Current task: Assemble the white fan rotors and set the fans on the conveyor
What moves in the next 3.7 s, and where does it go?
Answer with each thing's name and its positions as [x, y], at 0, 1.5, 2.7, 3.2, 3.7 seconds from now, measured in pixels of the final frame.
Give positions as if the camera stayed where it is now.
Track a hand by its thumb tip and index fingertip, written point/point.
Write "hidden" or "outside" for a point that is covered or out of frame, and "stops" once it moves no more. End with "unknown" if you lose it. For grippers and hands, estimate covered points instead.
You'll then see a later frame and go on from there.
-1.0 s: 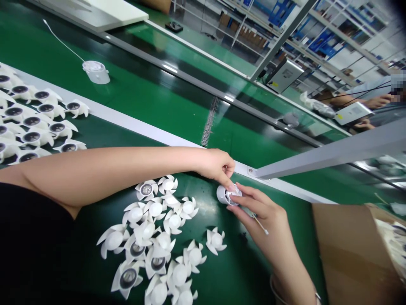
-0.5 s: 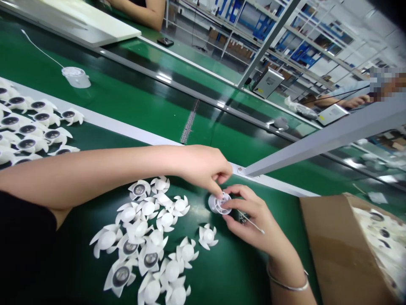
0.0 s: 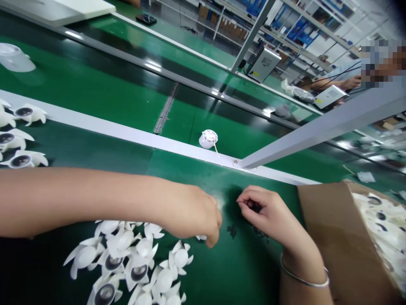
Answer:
white fan rotor: [202, 236] [211, 202] [209, 198] stops
left hand: [193, 229]/[207, 250] [201, 210]/[225, 197] [198, 206]/[218, 191] stops
right hand: [243, 204]/[240, 209] [230, 210]/[226, 215] [228, 207]/[224, 211] [228, 204]/[227, 211] [213, 200]/[210, 201]

